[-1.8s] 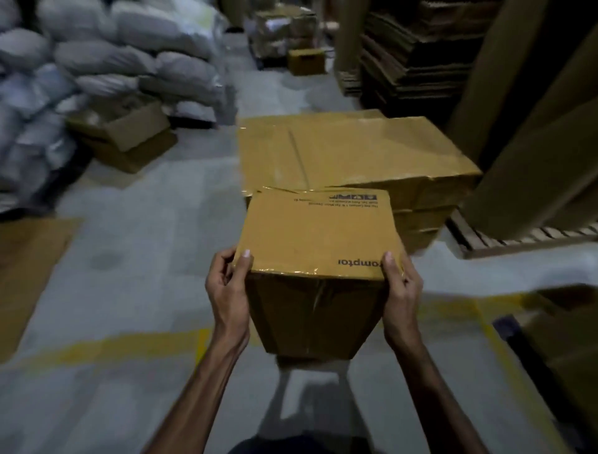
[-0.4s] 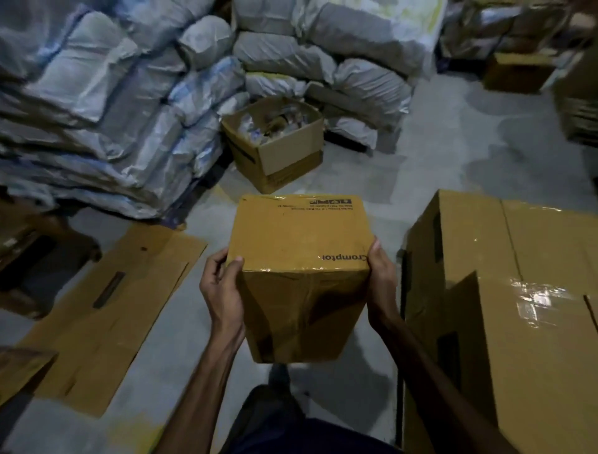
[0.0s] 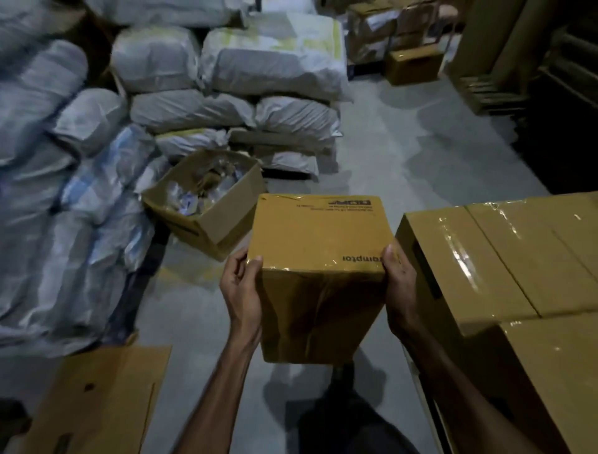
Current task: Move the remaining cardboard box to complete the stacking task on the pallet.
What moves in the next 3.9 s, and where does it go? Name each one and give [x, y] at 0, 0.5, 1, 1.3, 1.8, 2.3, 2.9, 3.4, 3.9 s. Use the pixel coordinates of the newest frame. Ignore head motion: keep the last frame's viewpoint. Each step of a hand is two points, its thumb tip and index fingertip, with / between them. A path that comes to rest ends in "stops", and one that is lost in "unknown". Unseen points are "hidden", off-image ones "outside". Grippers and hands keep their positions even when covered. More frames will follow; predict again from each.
taped brown Crompton cardboard box: [318, 273] [309, 140] [358, 96] [398, 80] [479, 59] [550, 66] outside outside outside
left hand: [259, 258]/[256, 250] [283, 117]/[273, 108] [350, 69]/[347, 65] [398, 57]/[401, 49] [485, 27]/[491, 31] [545, 40]/[541, 62] outside outside outside
right hand: [388, 245]/[378, 233] [358, 116]/[354, 117] [404, 88]/[407, 89] [436, 71]/[449, 87] [527, 41]/[540, 69] [582, 66]/[586, 83] outside outside outside

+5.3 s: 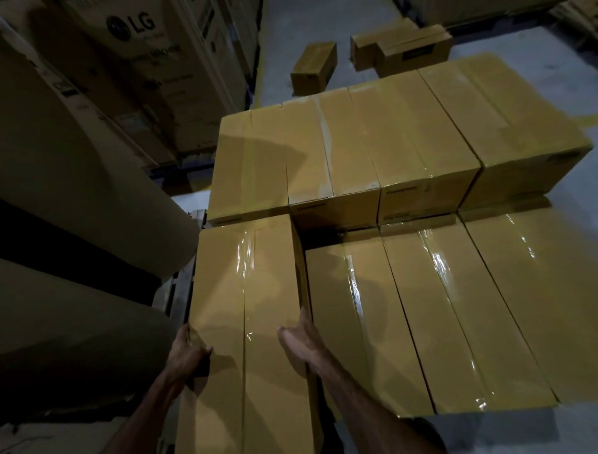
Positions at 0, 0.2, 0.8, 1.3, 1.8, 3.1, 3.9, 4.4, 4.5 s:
taped brown Crompton cardboard box: [248, 332] [249, 330] [248, 330] [247, 333] [240, 338] [238, 376] [246, 372] [242, 364] [242, 364]
left hand: [211, 348]/[199, 325] [213, 347]/[200, 322] [212, 348]/[202, 322] [218, 339]/[209, 320] [216, 419]/[196, 400] outside outside outside outside
right hand: [277, 324]/[304, 304] [279, 320]/[306, 302] [278, 321]/[303, 298] [281, 325]/[302, 298] [299, 409]/[302, 384] outside/[296, 421] [320, 427]/[274, 450] [316, 403]/outside [316, 403]/outside

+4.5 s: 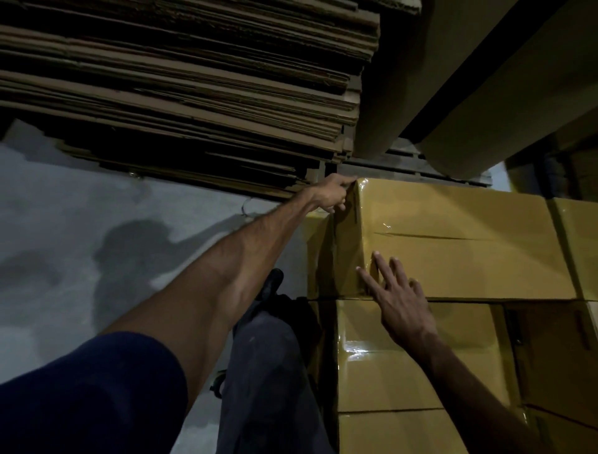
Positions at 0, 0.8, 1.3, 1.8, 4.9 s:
left hand: [344, 202]/[357, 179] [343, 200]/[360, 179] [342, 195]/[358, 180] [389, 180]/[383, 166] unknown
right hand: [395, 304]/[363, 264] [401, 300]/[368, 260] [375, 296]/[379, 256] [410, 259]/[425, 246] unknown

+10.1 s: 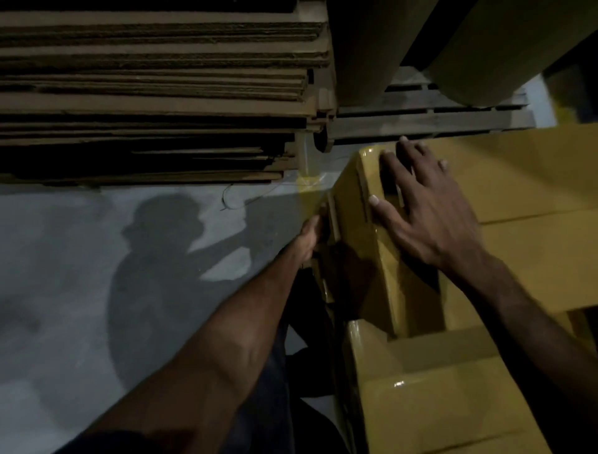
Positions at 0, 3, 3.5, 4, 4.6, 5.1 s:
left hand: [322, 206]/[332, 223] [317, 236]/[321, 218] [318, 228]/[325, 210] [313, 250]/[319, 231] [239, 453]/[270, 413] outside

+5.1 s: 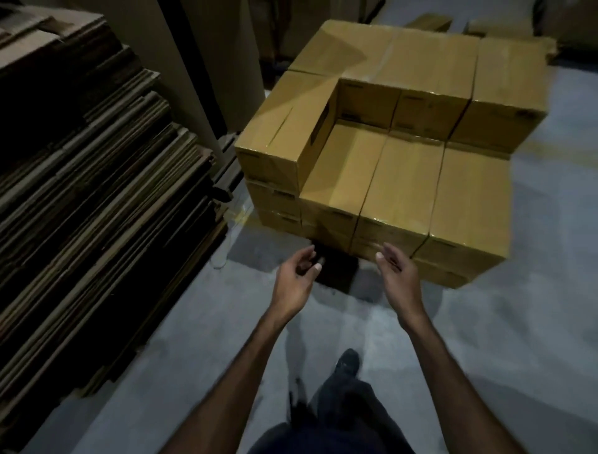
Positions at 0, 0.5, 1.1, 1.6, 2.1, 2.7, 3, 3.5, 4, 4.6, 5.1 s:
left hand: [318, 265]/[312, 247] [406, 334]/[402, 305] outside outside outside outside outside outside outside outside [562, 8]/[555, 17]
right hand: [378, 257]/[384, 244] [481, 359]/[485, 337] outside outside outside outside outside outside outside outside outside

